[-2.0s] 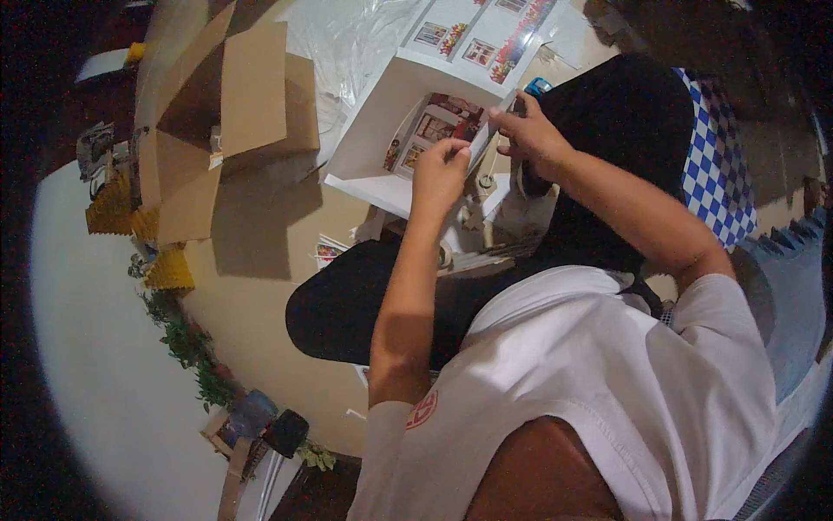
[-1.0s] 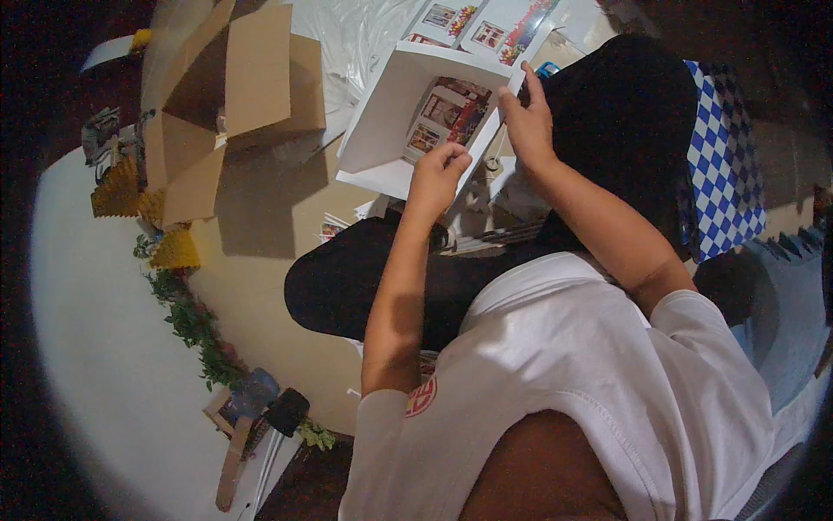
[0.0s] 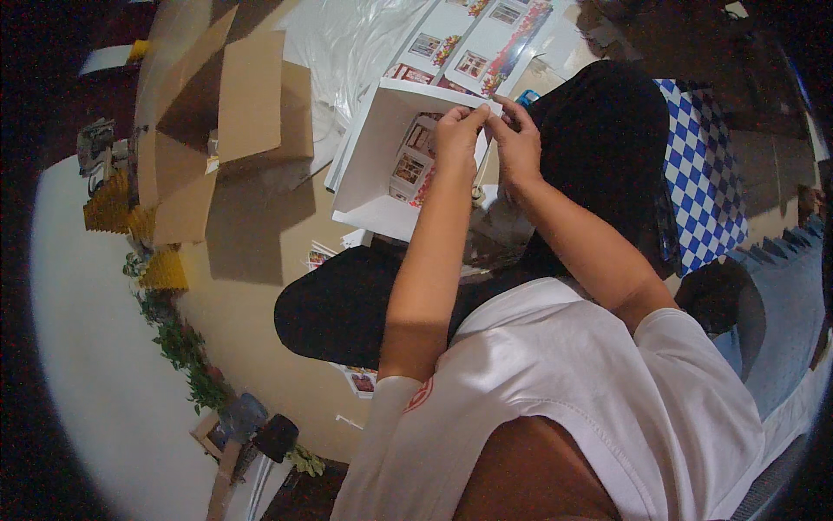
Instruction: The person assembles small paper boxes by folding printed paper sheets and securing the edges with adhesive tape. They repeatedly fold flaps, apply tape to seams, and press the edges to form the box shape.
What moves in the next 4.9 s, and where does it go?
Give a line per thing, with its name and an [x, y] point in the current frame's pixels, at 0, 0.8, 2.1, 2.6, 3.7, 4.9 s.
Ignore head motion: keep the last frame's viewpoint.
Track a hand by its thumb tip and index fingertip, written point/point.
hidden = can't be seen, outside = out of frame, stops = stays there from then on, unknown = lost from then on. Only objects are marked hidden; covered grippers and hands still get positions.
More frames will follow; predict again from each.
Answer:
white paper box with printed house pattern: [410, 159] [396, 136] [396, 138] [398, 142] [411, 116] [406, 118]
left hand: [483, 106]/[483, 109] [474, 100]/[475, 102] [475, 105]/[475, 106] [468, 110]/[466, 117] [472, 120]/[476, 112] [469, 119]/[474, 112]
right hand: [489, 118]/[494, 102] [483, 108]/[484, 93] [484, 103]/[486, 94] [672, 53]/[668, 35] [546, 122]/[547, 120] [545, 127]/[545, 133]

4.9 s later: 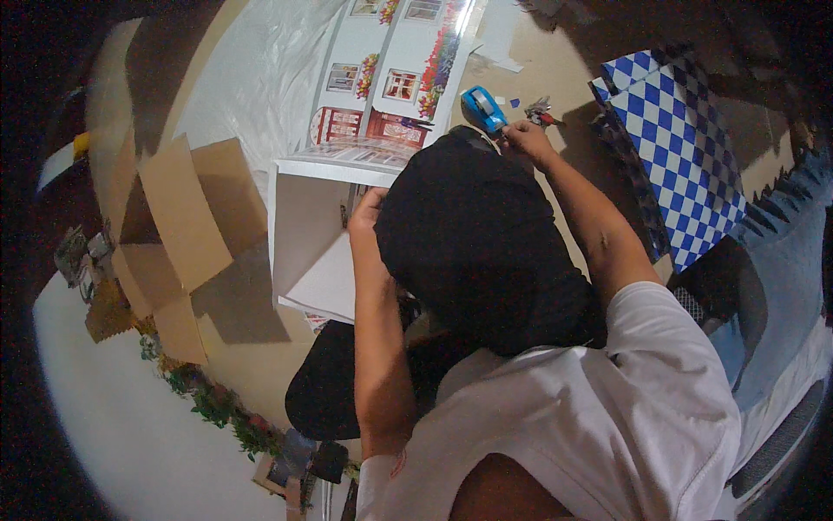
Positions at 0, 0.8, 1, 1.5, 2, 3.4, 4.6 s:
strip of clear tape: hidden hidden hidden [509, 12] [395, 183] [402, 159] [426, 164]
left hand: [402, 203]/[405, 192] [409, 182]/[415, 181] [410, 180]/[414, 179] [414, 177]/[418, 177] [412, 173]/[417, 170] [420, 166]/[422, 161] [421, 169]/[423, 166]
right hand: [503, 129]/[505, 134] [519, 125]/[524, 123] [525, 122]/[529, 119] [506, 11]/[498, 3] [406, 188]/[383, 140] [398, 167]/[403, 135] [425, 174]/[428, 155]

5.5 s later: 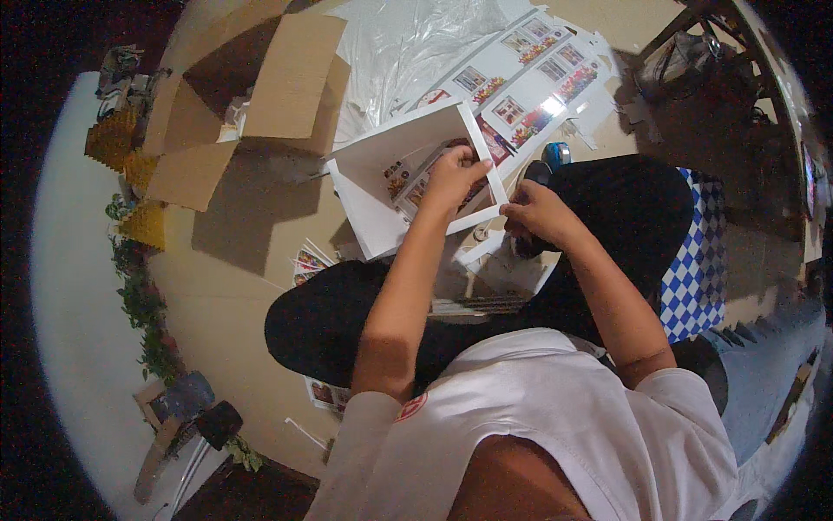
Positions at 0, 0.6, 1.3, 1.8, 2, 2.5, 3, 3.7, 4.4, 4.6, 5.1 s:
white paper box with printed house pattern: [414, 176] [404, 172] [400, 163] [396, 162] [394, 168] [400, 167] [401, 167] [414, 157] [420, 152] stops
left hand: [488, 162]/[486, 159] [436, 100]/[440, 107] [443, 97]/[443, 103] [443, 99]/[445, 105] [444, 100]/[446, 106] [450, 104]/[450, 107] [453, 102]/[452, 108] [425, 97]/[424, 103] [416, 90]/[416, 95] [420, 85]/[419, 90] [422, 86]/[421, 92]
right hand: [503, 208]/[511, 207] [495, 205]/[489, 143] [480, 190]/[482, 145] [473, 181]/[478, 141] [475, 150]/[478, 139] [463, 98]/[463, 97] [474, 82]/[477, 76] [570, 183]/[570, 175] [562, 182]/[563, 186] [563, 186]/[564, 190] [550, 204]/[553, 205]

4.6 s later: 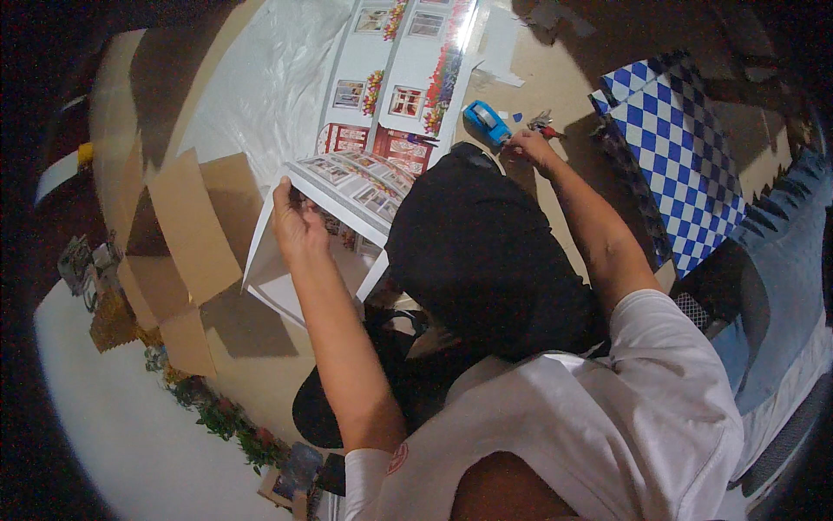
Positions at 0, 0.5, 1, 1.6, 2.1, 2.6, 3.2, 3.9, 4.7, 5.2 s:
white paper box with printed house pattern: [332, 234] [330, 238] [323, 250] [338, 248] [345, 246] [348, 242] [346, 240] [348, 236] [347, 239] [345, 244]
strip of clear tape: hidden hidden [290, 141] [307, 154] [307, 153] [295, 163] [306, 151] [310, 147] [312, 148] hidden
left hand: [284, 178]/[287, 181] [287, 176]/[291, 179] [304, 166]/[312, 165] [300, 164]/[311, 158] [312, 156]/[323, 154] [302, 156]/[318, 155] [307, 158]/[320, 155] [303, 161]/[319, 158] stops
right hand: [507, 141]/[511, 144] [506, 161]/[510, 159] [280, 139]/[284, 101] [293, 162]/[309, 133] [298, 158]/[307, 157] [285, 155]/[292, 148] [297, 149]/[302, 152] [308, 143]/[320, 140] [302, 156]/[321, 143] [318, 173]/[302, 142]

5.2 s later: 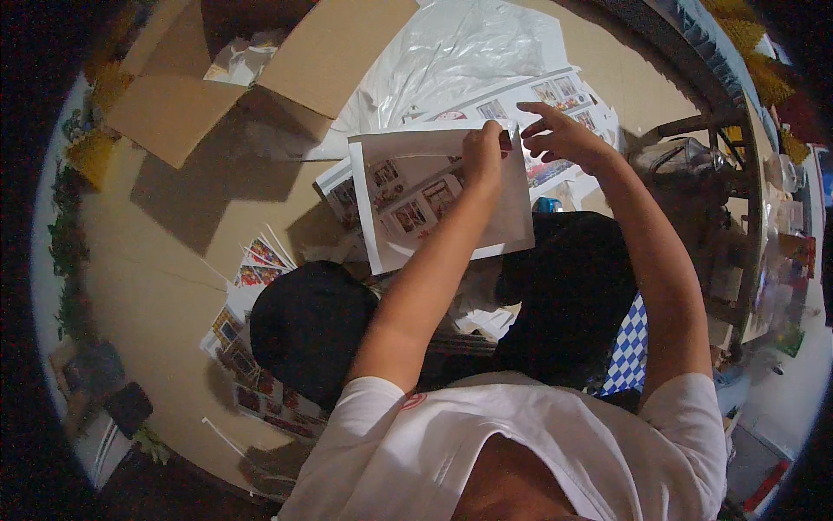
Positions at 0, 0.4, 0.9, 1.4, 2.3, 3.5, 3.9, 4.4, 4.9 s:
white paper box with printed house pattern: [440, 198] [429, 195] [450, 213] [431, 249] [413, 236] [415, 239] [425, 216] stops
left hand: [500, 127]/[505, 134] [516, 141]/[511, 140] [481, 302]/[479, 284] [476, 170]/[473, 171] [489, 186]/[483, 187] [472, 188]/[470, 191] [453, 165]/[447, 165] stops
right hand: [525, 145]/[519, 116] [522, 135]/[518, 135] [522, 190]/[517, 159] [498, 203]/[499, 176] [499, 196]/[496, 184] [615, 206]/[612, 196] [548, 233]/[547, 226] [537, 227]/[535, 229] [540, 235]/[538, 238]

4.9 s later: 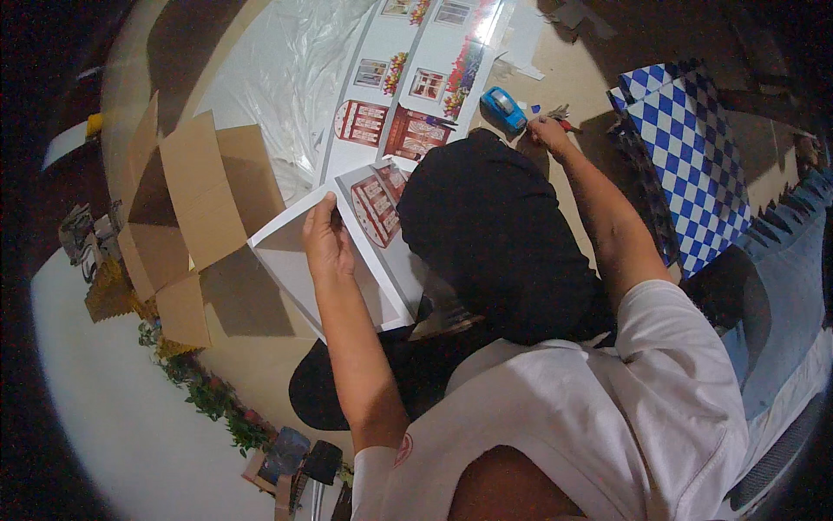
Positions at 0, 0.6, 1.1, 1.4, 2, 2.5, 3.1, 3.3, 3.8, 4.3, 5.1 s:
white paper box with printed house pattern: [341, 250] [345, 260] [335, 272] [342, 260] [343, 258] [345, 253] [344, 253] [341, 254] [345, 254] [317, 264] [320, 244]
strip of clear tape: hidden hidden [444, 94] [329, 183] [334, 174] [334, 170] [340, 168] hidden hidden hidden hidden
left hand: [329, 193]/[332, 190] [335, 193]/[338, 192] [338, 187]/[345, 188] [342, 181]/[349, 172] [347, 173]/[354, 169] [348, 168]/[356, 170] [348, 177]/[354, 172] [337, 176]/[350, 174] [339, 171]/[353, 169] [314, 200]/[321, 198] [373, 180]/[376, 176]
right hand: [526, 124]/[528, 127] [526, 141]/[534, 136] [454, 95]/[452, 94] [324, 165]/[289, 156] [333, 167]/[306, 154] [334, 167]/[329, 145] [336, 169]/[344, 160] [341, 168]/[342, 158] [347, 165]/[358, 156] [386, 215]/[396, 207] [358, 174]/[379, 167]

